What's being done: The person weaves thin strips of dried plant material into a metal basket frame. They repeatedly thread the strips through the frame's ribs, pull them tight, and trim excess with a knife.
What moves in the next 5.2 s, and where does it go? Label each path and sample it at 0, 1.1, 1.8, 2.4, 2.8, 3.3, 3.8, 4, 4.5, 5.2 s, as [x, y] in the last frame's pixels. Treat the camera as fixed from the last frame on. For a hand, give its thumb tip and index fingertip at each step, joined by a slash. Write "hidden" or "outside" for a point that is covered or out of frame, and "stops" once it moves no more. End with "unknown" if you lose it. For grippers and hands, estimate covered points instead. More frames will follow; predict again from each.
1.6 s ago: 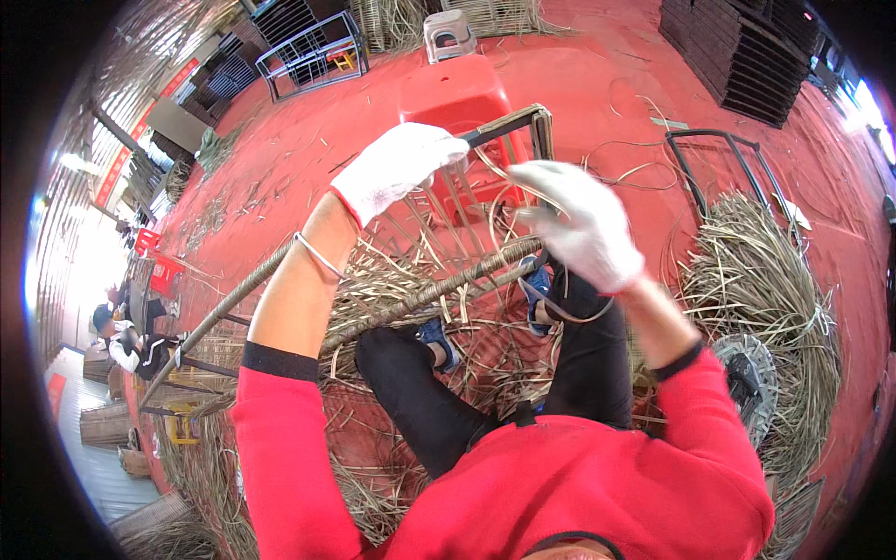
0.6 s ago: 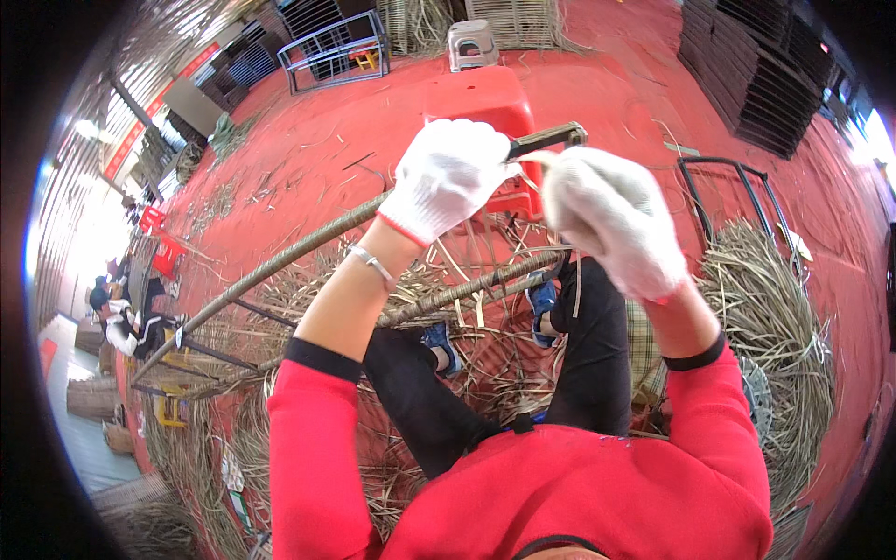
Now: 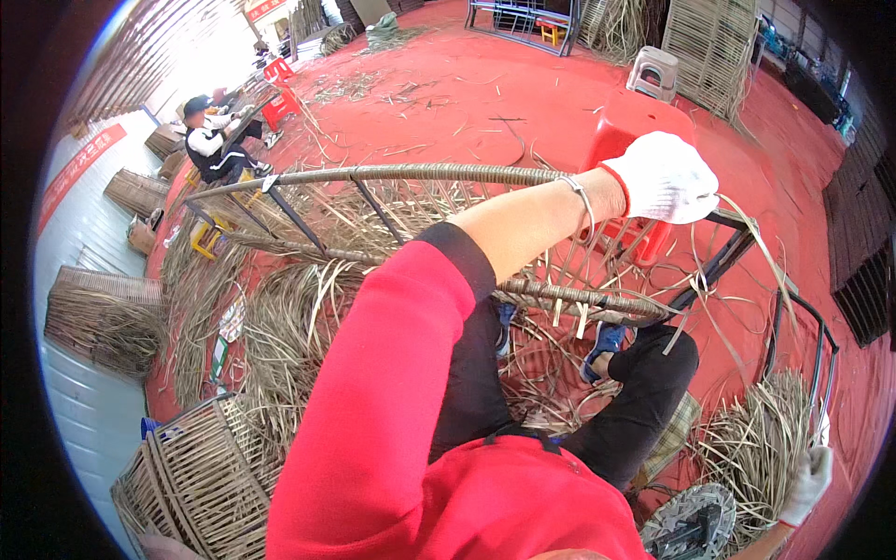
metal basket frame with woven ribs: [406, 217] [408, 211] [510, 228] [521, 230] [521, 231] [556, 262] [554, 249] [554, 263] [561, 242] [554, 233]
long thin weaving strip: [767, 263] [770, 178] [711, 192] [665, 235] [661, 230] [668, 249] [701, 257] [757, 248] [615, 362] [721, 174]
left hand: [709, 202]/[689, 194] [711, 190]/[693, 184] [670, 205]/[659, 201] [654, 220]/[637, 219] [636, 228]/[627, 223] [681, 221]/[678, 206] [672, 212]/[681, 191] [680, 222]/[695, 198] [697, 179]/[678, 179] [679, 166]/[675, 174]
right hand: [804, 457]/[807, 467] [817, 440]/[841, 412] [652, 241]/[672, 224] [650, 224]/[670, 215] [657, 213]/[652, 207] [659, 281]/[657, 278] [701, 290]/[688, 300] [768, 252]/[745, 258] [832, 318]/[807, 301] [665, 198]/[682, 174]

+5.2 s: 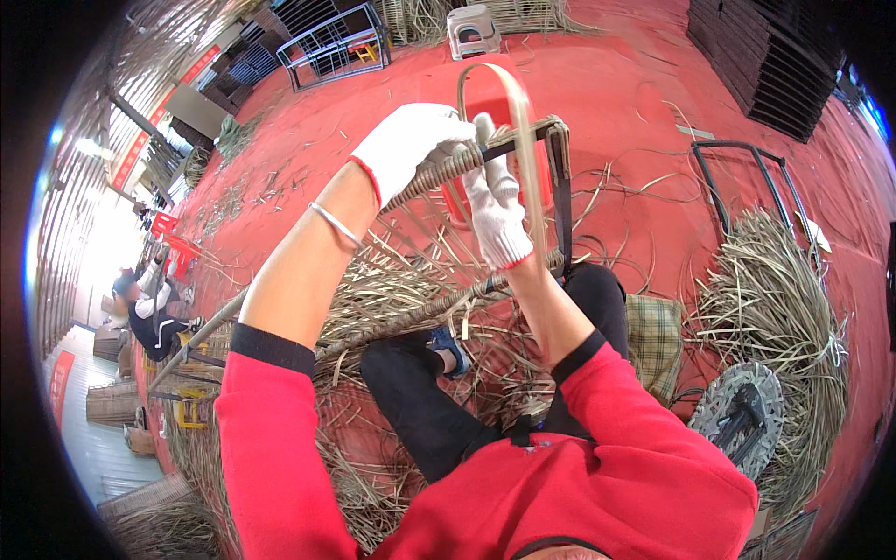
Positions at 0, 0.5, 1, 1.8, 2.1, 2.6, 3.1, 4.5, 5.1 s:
metal basket frame with woven ribs: [385, 273] [376, 272] [376, 272] [376, 235] [395, 206] [412, 195] [416, 194] [425, 199] [371, 262]
long thin weaving strip: [515, 98] [499, 196] [485, 158] [497, 172] [473, 158] [477, 179] [499, 197] [499, 230] [497, 201]
left hand: [462, 126]/[466, 135] [430, 111]/[428, 112] [503, 263]/[493, 243] [513, 234]/[506, 229] [493, 214]/[487, 210] [488, 204]/[483, 207] [496, 227]/[496, 224] [503, 237]/[501, 237] [498, 239]/[504, 229]
right hand: [471, 164]/[478, 128] [497, 206]/[493, 200] [519, 260]/[521, 256] [518, 240]/[520, 234] [492, 198]/[492, 194] [511, 253]/[509, 253] [536, 307]/[531, 306] [528, 318]/[534, 333] [515, 255]/[519, 254]

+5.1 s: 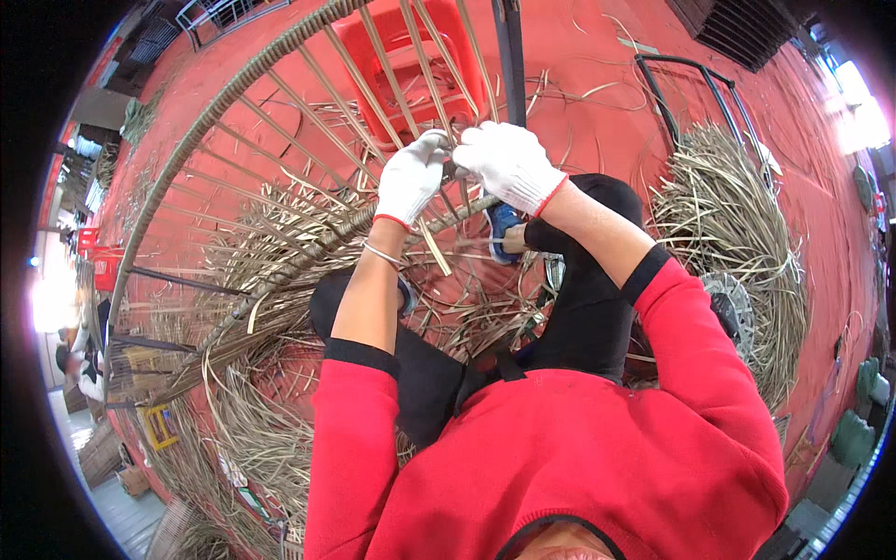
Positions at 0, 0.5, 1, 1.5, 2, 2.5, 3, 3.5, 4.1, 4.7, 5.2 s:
metal basket frame with woven ribs: [287, 196] [290, 196] [292, 191] [298, 183] [298, 178] [297, 178] [295, 181] [297, 170] [290, 168] stops
dark staple gun: [725, 315] [725, 315] [725, 315] [725, 315] [725, 315] [725, 315] [725, 315] [714, 325] [713, 295] [500, 206] [494, 203]
left hand: [441, 149]/[445, 138] [462, 186]/[449, 173] [470, 187]/[460, 175] [469, 183]/[460, 163] [471, 181]/[458, 162] [468, 183]/[458, 163] [461, 187]/[467, 158] [461, 146]/[457, 145] [448, 133]/[449, 140] [446, 121]/[446, 131] [444, 115]/[443, 125]
right hand: [466, 164]/[470, 163] [448, 163]/[457, 159] [485, 192]/[483, 184] [478, 205]/[480, 203] [471, 197]/[472, 204] [470, 196]/[469, 192] [465, 177]/[462, 201] [706, 285]/[723, 277] [695, 298]/[702, 294] [489, 246]/[501, 206] [485, 238]/[495, 202]

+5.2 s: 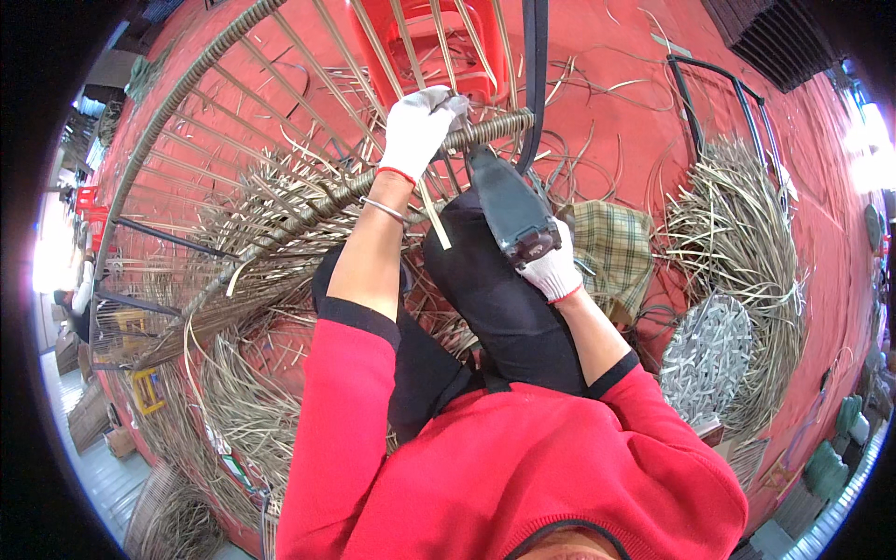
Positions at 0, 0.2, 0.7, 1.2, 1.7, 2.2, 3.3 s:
metal basket frame with woven ribs: [287, 140] [279, 150] [291, 176] [291, 176] [291, 176] [291, 176] [327, 190]
long thin weaving strip: [448, 67] [447, 63] [460, 58] [471, 88] [508, 14] outside [631, 159]
dark staple gun: [511, 207] [519, 209] [736, 331] [762, 478] stops
left hand: [463, 98]/[460, 108] [462, 99]/[463, 112] [474, 127]/[460, 95] [480, 147]/[481, 140] [475, 122]/[458, 97] outside [500, 4]/outside
right hand: [493, 235]/[508, 196] [510, 237]/[521, 203] [720, 344]/[744, 336] [592, 172]/[593, 127] [566, 42]/[572, 49] unknown

